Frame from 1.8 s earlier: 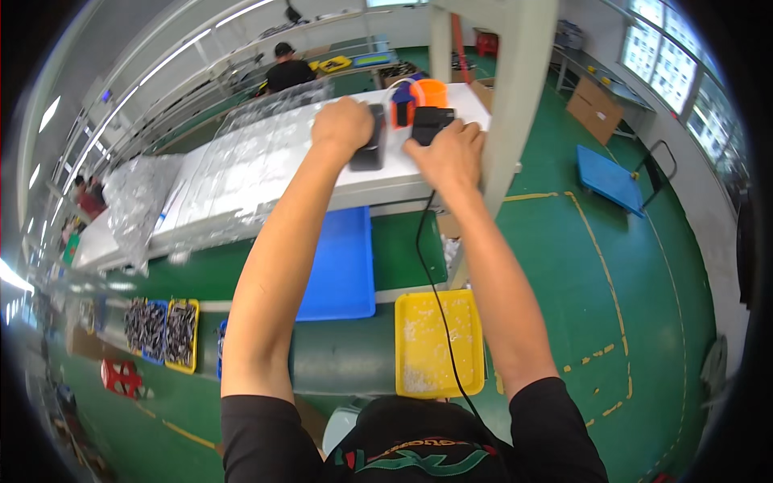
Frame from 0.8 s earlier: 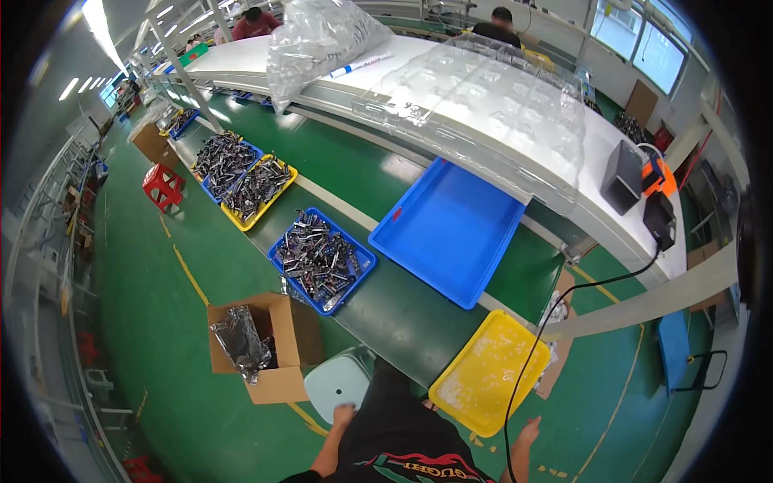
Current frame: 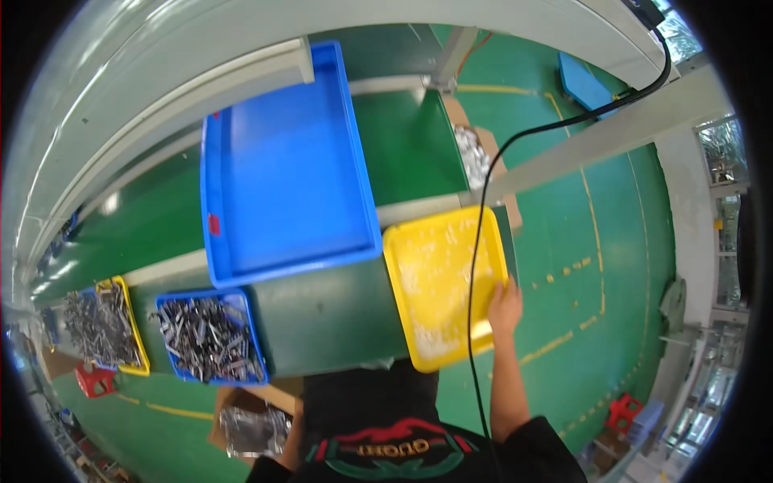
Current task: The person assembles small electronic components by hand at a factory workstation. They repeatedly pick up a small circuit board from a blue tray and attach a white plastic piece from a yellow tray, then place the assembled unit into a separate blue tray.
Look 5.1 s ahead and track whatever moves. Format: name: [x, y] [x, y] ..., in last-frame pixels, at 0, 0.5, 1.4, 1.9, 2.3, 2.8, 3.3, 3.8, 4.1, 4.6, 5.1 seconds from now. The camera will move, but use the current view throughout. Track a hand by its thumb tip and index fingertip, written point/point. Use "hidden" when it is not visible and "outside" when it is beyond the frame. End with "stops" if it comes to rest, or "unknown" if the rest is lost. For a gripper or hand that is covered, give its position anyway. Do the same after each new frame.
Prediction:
left hand: [303, 392]/[306, 391] [297, 364]/[295, 359] [312, 362]/[315, 358] [315, 348]/[319, 345] [314, 363]/[318, 360] [331, 372]/[336, 370] [336, 389]/[338, 385] [236, 376]/[234, 362] [233, 365]/[223, 360] [220, 370]/[207, 370] [215, 375]/[198, 363]
right hand: [500, 286]/[511, 277] [506, 289]/[514, 275] [421, 343]/[417, 345] [434, 327]/[429, 329] [453, 335]/[446, 333] [416, 321]/[413, 322] [420, 316]/[417, 317] [433, 330]/[430, 330] [433, 332]/[430, 331] [447, 340]/[445, 337] [525, 319]/[521, 317]

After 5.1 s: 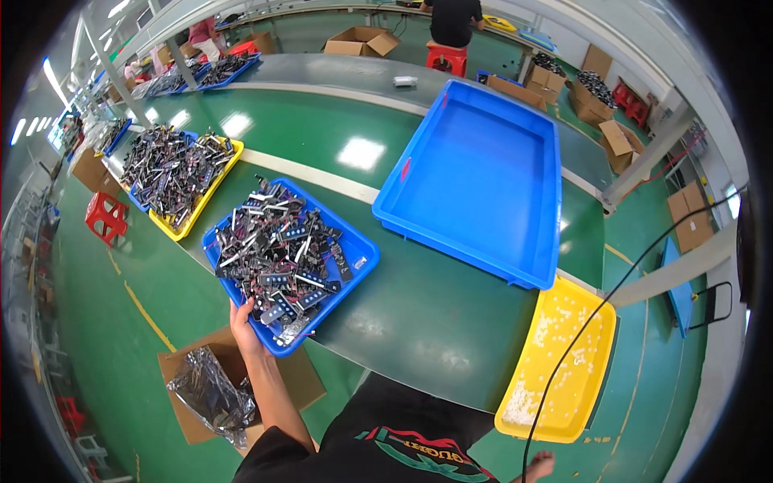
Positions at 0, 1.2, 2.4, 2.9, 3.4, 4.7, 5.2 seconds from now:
small blue tray: [291, 266] [445, 167] [461, 129] [418, 109] [423, 222] [462, 304] [456, 307]
pile of circuit boards: [278, 257] [442, 154] [507, 203] [504, 198] stops
left hand: [253, 303]/[244, 277] [397, 138]/[409, 120] [478, 101]/[476, 83] [402, 77]/[398, 46] [335, 215]/[339, 177] [379, 337]/[391, 279] [375, 331]/[386, 280]
right hand: [552, 452]/[549, 449] [589, 421]/[584, 413] [587, 419]/[582, 410] [587, 421]/[583, 411] [617, 424]/[620, 419] [538, 296]/[546, 291] [518, 324]/[531, 317]

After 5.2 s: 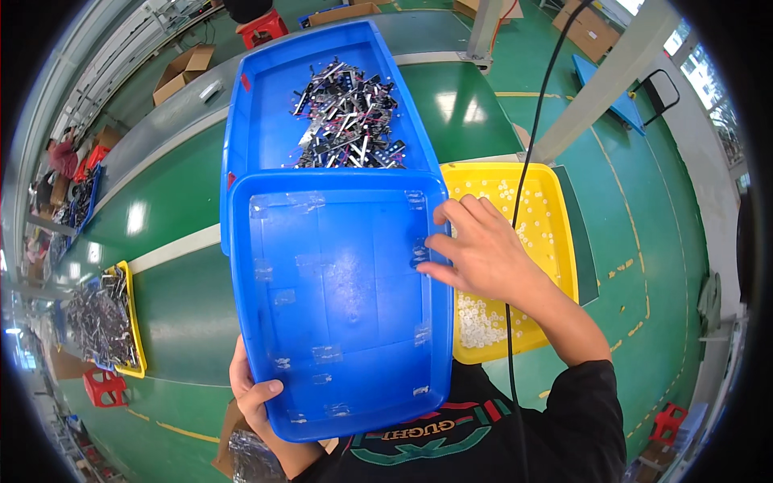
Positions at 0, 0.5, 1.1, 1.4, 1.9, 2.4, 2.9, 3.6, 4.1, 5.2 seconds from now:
small blue tray: [342, 302] [321, 294] [204, 338] [206, 326] [196, 316] [208, 325] [206, 320] stops
black circuit board with wires: hidden hidden hidden hidden hidden hidden hidden hidden [317, 157] [360, 248]
left hand: [275, 383]/[265, 318] [280, 389]/[256, 319] [210, 389]/[191, 388] [238, 366]/[206, 363] [257, 307]/[226, 305] [240, 270]/[212, 282] [236, 265]/[211, 266] [326, 195]/[317, 176] [318, 174]/[309, 162] [385, 267]/[382, 248]
right hand: [433, 266]/[442, 249] [432, 292]/[430, 284] [598, 218]/[596, 214] [605, 226]/[603, 220] [599, 237]/[597, 230] [584, 249]/[582, 243] [581, 240]/[579, 235] [548, 304]/[547, 295] [458, 388]/[450, 384] [418, 262]/[419, 242]

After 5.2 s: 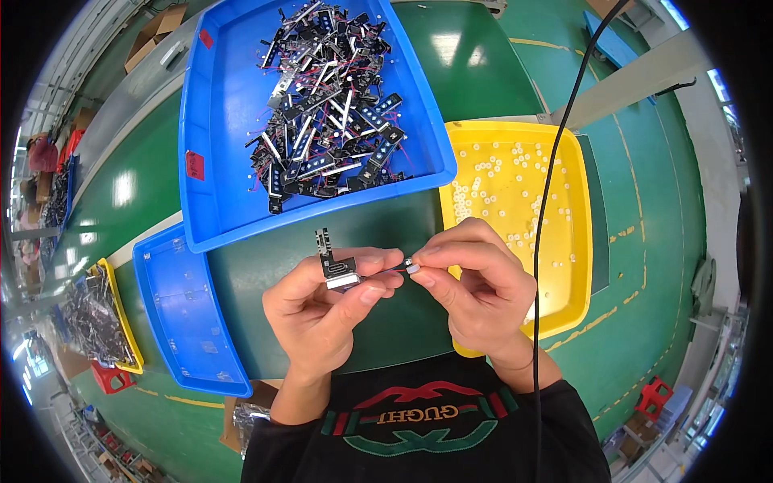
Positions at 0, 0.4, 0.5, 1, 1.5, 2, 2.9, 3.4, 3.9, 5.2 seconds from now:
black circuit board with wires: [341, 266] [338, 272] [351, 282] [169, 291] [177, 291] [184, 292] stops
black circuit board with wires: hidden hidden hidden hidden hidden [248, 179] [357, 266] [388, 289] [329, 301] [213, 334]
small white plastic cap: hidden hidden hidden hidden hidden hidden [434, 300] [433, 310] [371, 317] hidden
left hand: [374, 289]/[371, 262] [373, 291]/[371, 275] [383, 296]/[376, 279] [196, 275]/[179, 270] [203, 220]/[181, 211] [240, 174]/[230, 154] [399, 293]/[335, 243] [413, 305]/[387, 243] [343, 305]/[323, 268] [255, 150]/[238, 130]
right hand: [418, 272]/[421, 253] [408, 269]/[407, 239] [405, 268]/[406, 239] [509, 229]/[510, 206] [511, 228]/[512, 222] [503, 242]/[509, 238] [434, 314]/[440, 293] [433, 313]/[434, 299] [453, 281]/[448, 265] [510, 269]/[518, 255]

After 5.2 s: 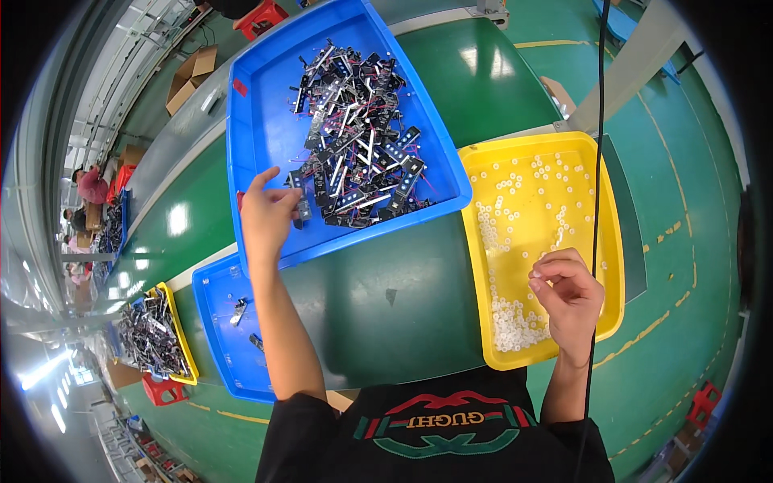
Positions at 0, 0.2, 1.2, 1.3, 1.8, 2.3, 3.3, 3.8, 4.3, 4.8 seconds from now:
black circuit board with wires: [297, 197] [276, 206] [368, 275] [364, 278] [377, 297] [375, 296] [232, 313] [236, 313] stops
black circuit board with wires: hidden hidden hidden hidden hidden hidden hidden hidden [321, 152] [291, 182]
small white plastic cap: [533, 274] [512, 278] [426, 304] [427, 305] [438, 306] [434, 295] hidden hidden hidden hidden
left hand: [296, 189]/[279, 172] [268, 200]/[266, 176] [398, 291]/[356, 241] [399, 292]/[348, 249] [418, 295]/[350, 280] [413, 296]/[350, 274] [239, 317]/[224, 303] [245, 258]/[230, 244] [333, 152]/[326, 145] [285, 206]/[289, 185]
right hand: [533, 282]/[538, 268] [511, 285]/[517, 268] [432, 321]/[429, 297] [435, 321]/[432, 296] [441, 311]/[446, 296] [432, 299]/[441, 281] [525, 269]/[529, 250] [547, 268]/[549, 262] [553, 276]/[557, 269] [526, 269]/[523, 261]

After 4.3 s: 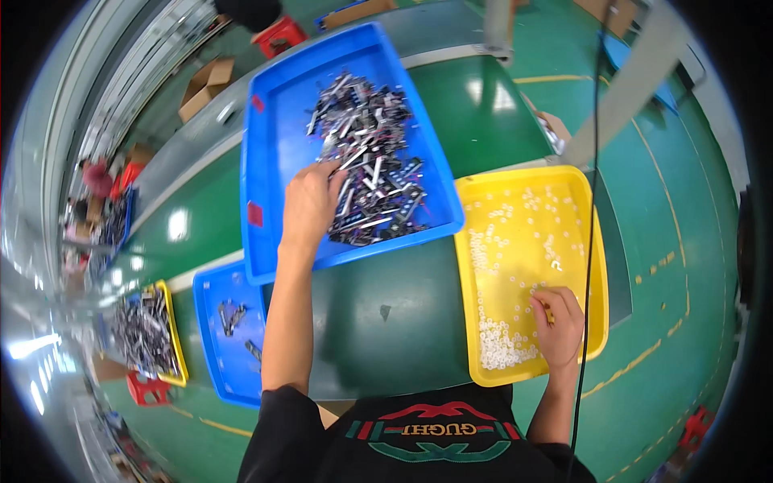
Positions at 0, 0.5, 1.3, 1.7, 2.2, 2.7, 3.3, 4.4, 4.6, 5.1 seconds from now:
black circuit board with wires: [335, 171] [307, 195] [357, 285] [370, 294] [370, 301] [366, 314] [233, 314] hidden hidden hidden
black circuit board with wires: hidden hidden hidden hidden hidden hidden hidden [352, 213] [342, 213] [344, 241]
small white plastic cap: hidden hidden [420, 312] [414, 318] [412, 328] [413, 344] hidden hidden hidden hidden
left hand: [346, 173]/[340, 165] [300, 216]/[304, 198] [382, 306]/[381, 284] [397, 322]/[392, 305] [402, 332]/[392, 314] [404, 342]/[391, 325] [242, 315]/[232, 313] [367, 225]/[362, 197] [353, 224]/[354, 195] [348, 225]/[344, 197]
right hand: [541, 302]/[545, 295] [515, 293]/[512, 285] [423, 318]/[422, 305] [419, 329]/[417, 311] [417, 344]/[416, 325] [415, 349]/[410, 339] [529, 275]/[534, 252] [550, 273]/[552, 267] [553, 272]/[558, 270] [506, 289]/[509, 279]

